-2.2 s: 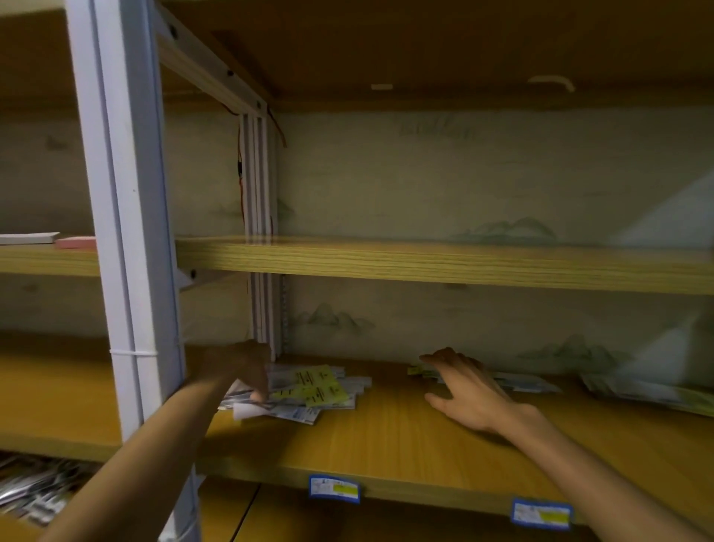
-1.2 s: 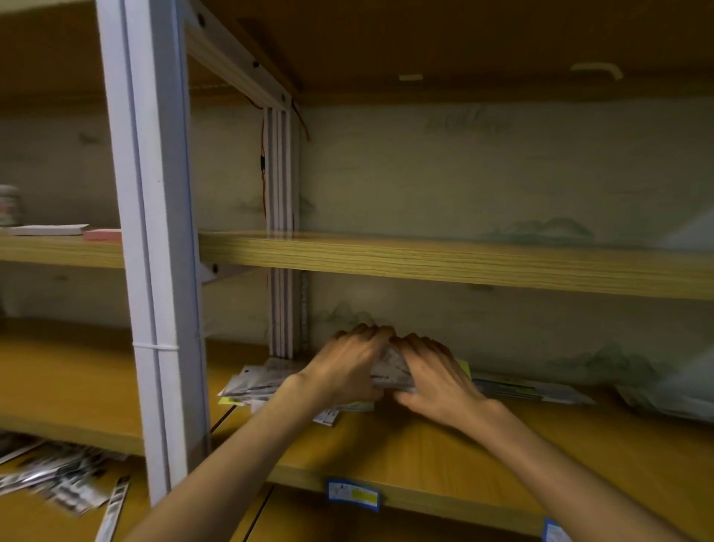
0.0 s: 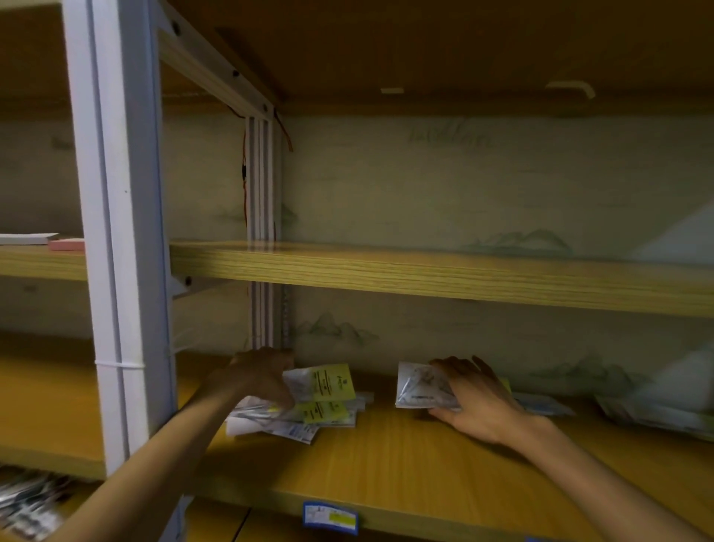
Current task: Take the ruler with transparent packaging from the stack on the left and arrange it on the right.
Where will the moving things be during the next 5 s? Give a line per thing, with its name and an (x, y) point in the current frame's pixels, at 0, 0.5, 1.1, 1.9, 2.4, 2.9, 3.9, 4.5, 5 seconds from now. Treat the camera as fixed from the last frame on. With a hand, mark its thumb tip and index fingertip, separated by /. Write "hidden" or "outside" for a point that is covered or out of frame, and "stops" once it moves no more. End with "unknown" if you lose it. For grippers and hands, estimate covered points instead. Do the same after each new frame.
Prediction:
ruler set in transparent pouch with yellow label: (435, 387) (454, 384) (681, 398) (678, 412) (713, 426) hidden hidden hidden hidden
ruler set in transparent pouch with yellow label: (312, 383) (361, 352) (585, 374) (590, 369) (629, 373) (637, 381) (650, 413) stops
left hand: (292, 408)/(291, 374) (348, 376)/(341, 323) (550, 389)/(527, 337) (572, 384)/(556, 333) (663, 391)/(629, 333) (650, 392)/(629, 322) (521, 375)/(508, 316) (312, 396)/(319, 335) (241, 417)/(254, 388)
right hand: (424, 404)/(429, 357) (446, 409)/(452, 359) (658, 420)/(647, 369) (674, 426)/(652, 390) (648, 400)/(630, 333) (676, 395)/(662, 360) (593, 376)/(585, 322) (386, 394)/(398, 347) (390, 399)/(400, 357)

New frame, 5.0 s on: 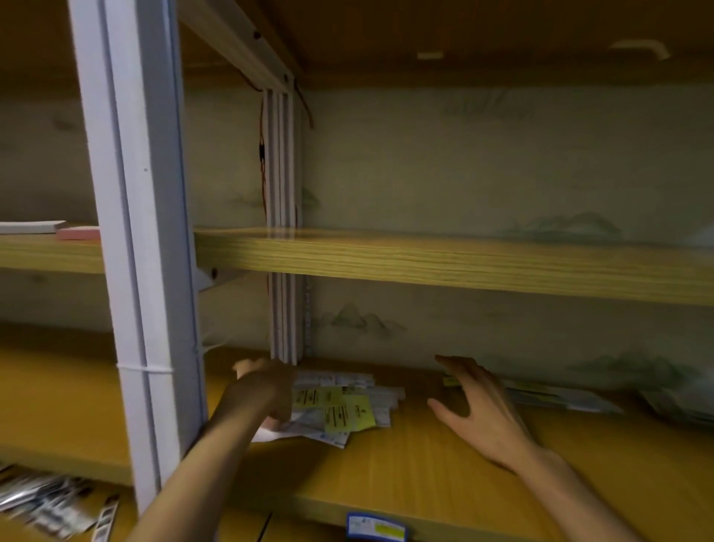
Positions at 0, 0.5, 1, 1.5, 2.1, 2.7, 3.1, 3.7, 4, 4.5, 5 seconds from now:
ruler set in transparent pouch with yellow label: (303, 397) (321, 391) (402, 379) (415, 390) (452, 363) (449, 376) (448, 376) (465, 379) (508, 385) (638, 388) (654, 398)
ruler in white packaging: hidden hidden hidden hidden (331, 378) (331, 378) (319, 367) (320, 364) (356, 348) (580, 366) (641, 371)
left hand: (269, 417)/(280, 385) (287, 425)/(296, 380) (380, 395)/(382, 342) (404, 418)/(407, 363) (324, 385)/(321, 371) (321, 387)/(320, 373) (326, 369)/(324, 354) (349, 365)/(348, 344) (382, 368)/(387, 336) (568, 386)/(568, 358) (606, 402)/(603, 369)
right hand: (429, 398)/(437, 352) (431, 405)/(437, 357) (415, 423)/(426, 357) (415, 425)/(406, 369) (463, 380)/(468, 342) (460, 390)/(461, 355) (459, 387)/(461, 349) (466, 393)/(468, 356) (513, 410)/(512, 361) outside/(702, 366) outside

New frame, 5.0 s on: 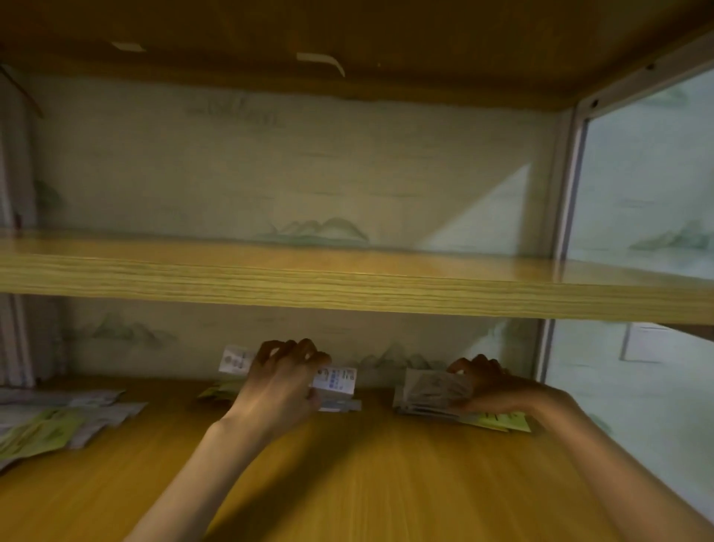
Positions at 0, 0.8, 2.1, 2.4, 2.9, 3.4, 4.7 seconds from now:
ruler set in transparent pouch with yellow label: (441, 390) (480, 398) stops
ruler set in transparent pouch with yellow label: (22, 434) (22, 434) (22, 434) (22, 434) (22, 434) outside (112, 385)
ruler in white packaging: (288, 370) (244, 367) (155, 381) (165, 379) (13, 402) stops
left hand: (313, 401)/(322, 368) (292, 382)/(304, 339) (132, 396)/(146, 364) (132, 396)/(147, 368) (32, 401)/(76, 344) outside outside/(7, 395)
right hand: (444, 408)/(445, 369) (346, 391)/(354, 342) (285, 395)/(290, 379) (297, 393)/(303, 382) (253, 390)/(263, 354) (102, 400)/(124, 359) (126, 407)/(149, 361)

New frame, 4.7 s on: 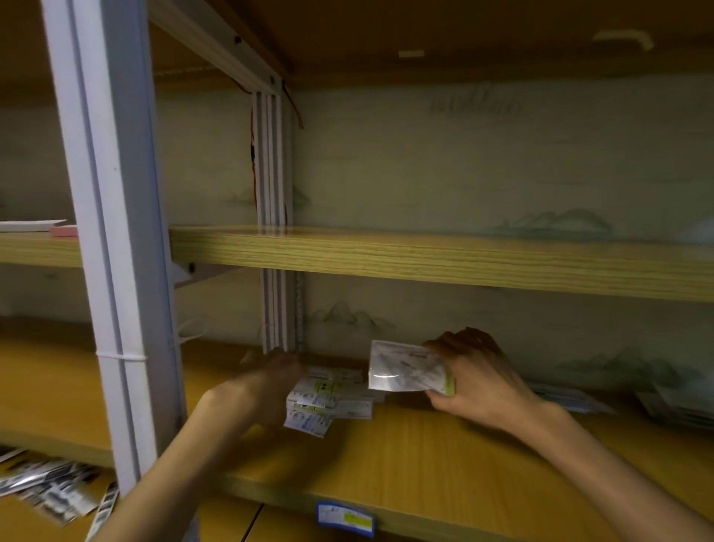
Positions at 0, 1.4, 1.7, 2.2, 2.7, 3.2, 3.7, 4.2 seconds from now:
ruler set in transparent pouch with yellow label: (411, 368) (601, 402) outside (701, 400) outside outside stops
ruler in white packaging: (288, 413) (483, 347) (619, 363) (648, 365) (625, 371) (479, 364) (525, 369) (501, 379)
left hand: (277, 413)/(308, 368) (472, 371)/(476, 340) (588, 385)/(584, 354) (607, 391)/(604, 359) (594, 396)/(587, 361) (492, 382)/(491, 353) (438, 373)/(434, 346) (409, 386)/(412, 355)
right hand: (422, 389)/(421, 348) (632, 432)/(623, 384) outside outside (687, 399)/(661, 334) (514, 385)/(501, 354) (541, 381)/(533, 372) (530, 386)/(526, 386)

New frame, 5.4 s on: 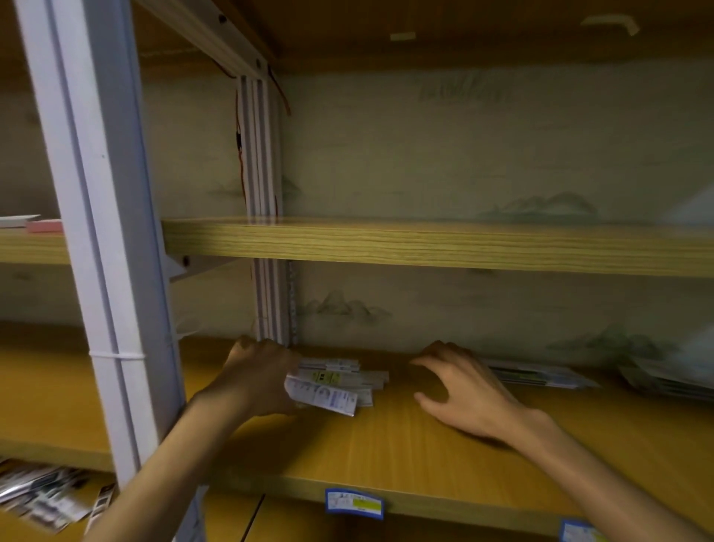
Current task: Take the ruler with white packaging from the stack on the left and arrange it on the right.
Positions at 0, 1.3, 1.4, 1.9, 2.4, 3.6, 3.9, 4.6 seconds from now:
ruler in white packaging: (299, 390) (444, 381) (447, 383) (489, 362) (563, 339) hidden hidden hidden
ruler in white packaging: (316, 387) (316, 387) (318, 401) (343, 330) (493, 324) (541, 336) (556, 333) (538, 367)
left hand: (298, 396)/(296, 367) (289, 414)/(289, 380) (290, 414)/(288, 379) (337, 349)/(335, 319) (432, 345)/(424, 321) (493, 355)/(490, 330) (483, 359)/(478, 319) (428, 376)/(424, 345)
right hand: (410, 391)/(404, 351) (463, 398)/(454, 362) (465, 399)/(456, 363) (512, 384)/(504, 353) (570, 348)/(560, 333) (524, 352)/(514, 323) (545, 342)/(535, 327) (527, 366)/(514, 339)

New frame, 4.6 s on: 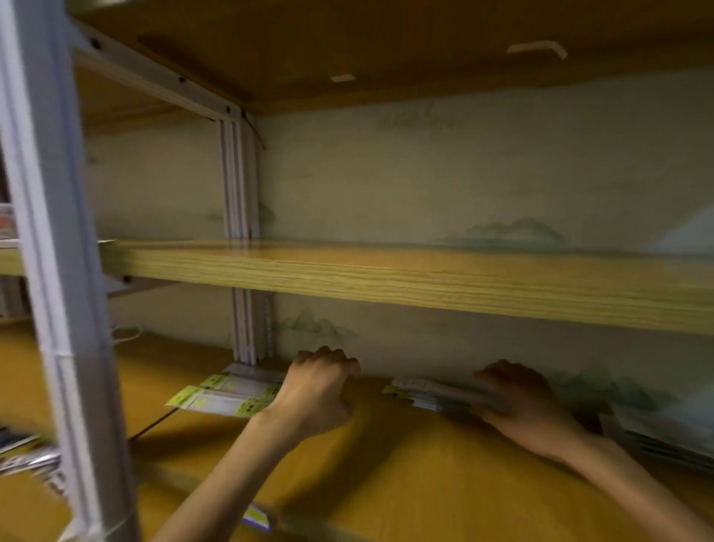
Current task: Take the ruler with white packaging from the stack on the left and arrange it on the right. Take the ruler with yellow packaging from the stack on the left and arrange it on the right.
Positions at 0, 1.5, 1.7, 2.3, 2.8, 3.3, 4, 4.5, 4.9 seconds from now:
ruler in yellow packaging: (248, 387) (299, 379) (319, 391) (360, 398) (376, 385) (389, 377) (488, 373) (468, 390) (460, 391)
ruler in yellow packaging: (229, 405) (229, 405) (229, 405) (229, 405) (244, 397) (251, 343) (381, 335) (405, 344) (404, 352)
left hand: (355, 398)/(361, 367) (295, 369)/(304, 351) (270, 376)/(289, 347) (243, 415)/(254, 403) (259, 412)/(278, 385) (266, 357)/(280, 333) (389, 352)/(392, 322) (406, 363)/(412, 335) (404, 368)/(413, 341)
right hand: (470, 399)/(467, 370) (325, 404)/(326, 370) (347, 401)/(348, 368) (385, 418)/(387, 380) (403, 406)/(405, 377) (422, 399)/(427, 364) (505, 379)/(523, 369) (478, 400)/(502, 377) (472, 390)/(498, 337)

